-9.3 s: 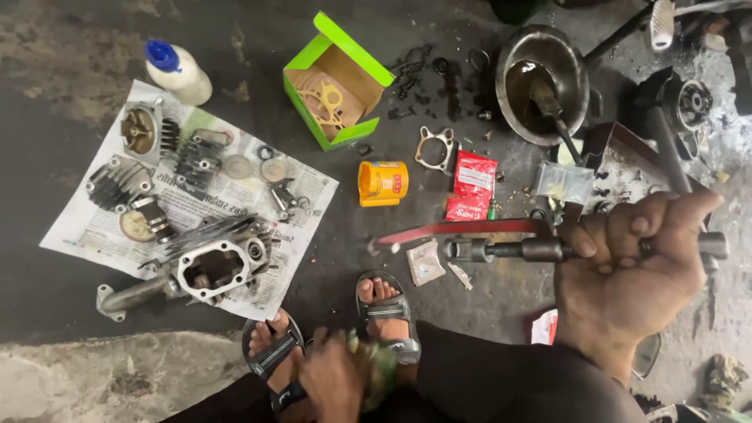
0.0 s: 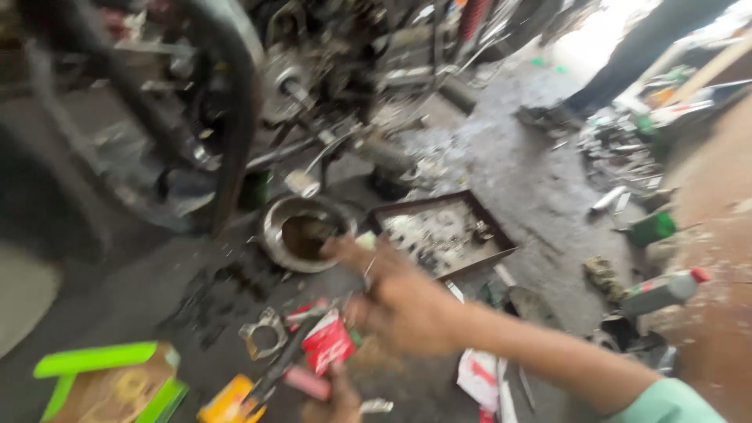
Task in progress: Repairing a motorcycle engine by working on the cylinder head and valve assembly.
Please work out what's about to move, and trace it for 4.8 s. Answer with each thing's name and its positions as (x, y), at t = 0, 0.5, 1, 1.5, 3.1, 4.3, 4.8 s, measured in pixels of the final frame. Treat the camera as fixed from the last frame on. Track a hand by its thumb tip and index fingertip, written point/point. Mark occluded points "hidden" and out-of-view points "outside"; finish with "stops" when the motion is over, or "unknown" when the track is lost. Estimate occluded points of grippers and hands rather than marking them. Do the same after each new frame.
red valve spring compressor with T-handle: (294, 356) (290, 362) (272, 407) outside outside outside outside
left hand: (353, 387)/(355, 391) (331, 356)/(341, 370) (326, 367)/(335, 378) outside outside unknown
right hand: (345, 314)/(341, 295) (348, 288)/(334, 245) (269, 336)/(267, 345) (214, 408)/outside outside outside outside

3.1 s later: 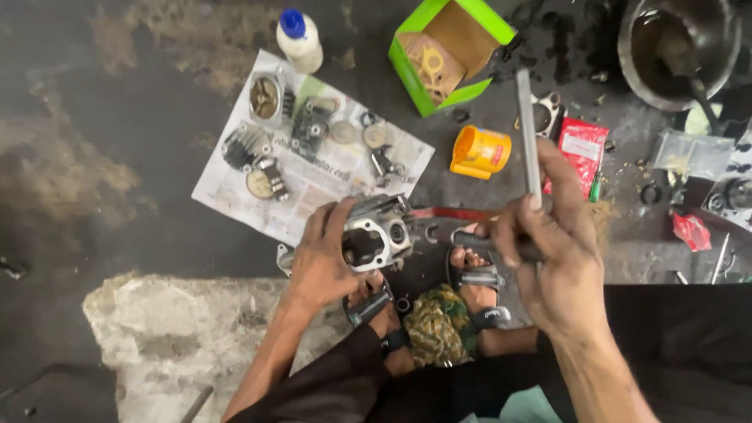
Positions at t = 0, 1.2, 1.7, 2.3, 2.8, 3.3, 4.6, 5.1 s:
red valve spring compressor with T-handle: (484, 236) (444, 160) (491, 225) (480, 226) (481, 227) (475, 217) hidden hidden
metal cylinder head with intake pipe: (369, 237) hidden (391, 226) (388, 222) (386, 223) (389, 223) hidden hidden
right hand: (528, 197)/(522, 151) (462, 226)/(457, 232) (504, 246)/(508, 215) (482, 239)/(490, 218) (470, 236)/(480, 214) (473, 228)/(485, 203) unknown

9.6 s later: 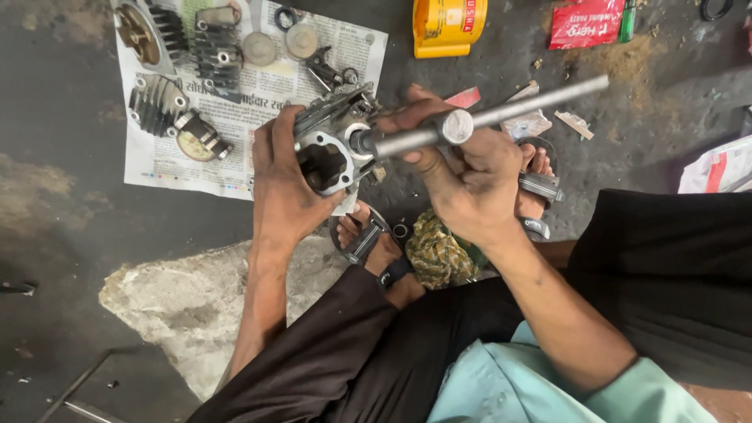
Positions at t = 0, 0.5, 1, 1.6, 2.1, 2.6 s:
red valve spring compressor with T-handle: (418, 137) (423, 132) (423, 129) (422, 130) (401, 119) (385, 117)
left hand: (340, 182)/(298, 105) (342, 187)/(295, 107) (337, 189)/(291, 106) (340, 193)/(291, 108) (330, 184)/(282, 98) (334, 184)/(280, 97)
right hand: (400, 154)/(404, 121) (432, 138)/(418, 136) (390, 105)/(373, 133) (509, 134)/(511, 49) (418, 104)/(507, 135) (502, 90)/(410, 89)

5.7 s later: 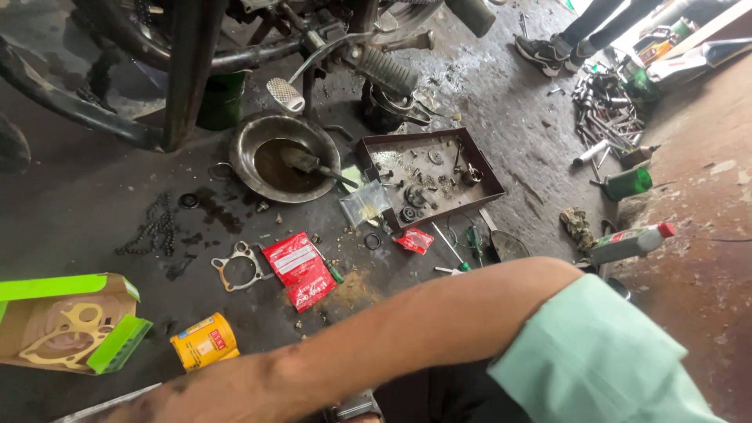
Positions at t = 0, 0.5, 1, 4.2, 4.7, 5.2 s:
right hand: outside outside outside (193, 377)/(199, 373) (173, 404)/(150, 405) (208, 362)/(186, 353)

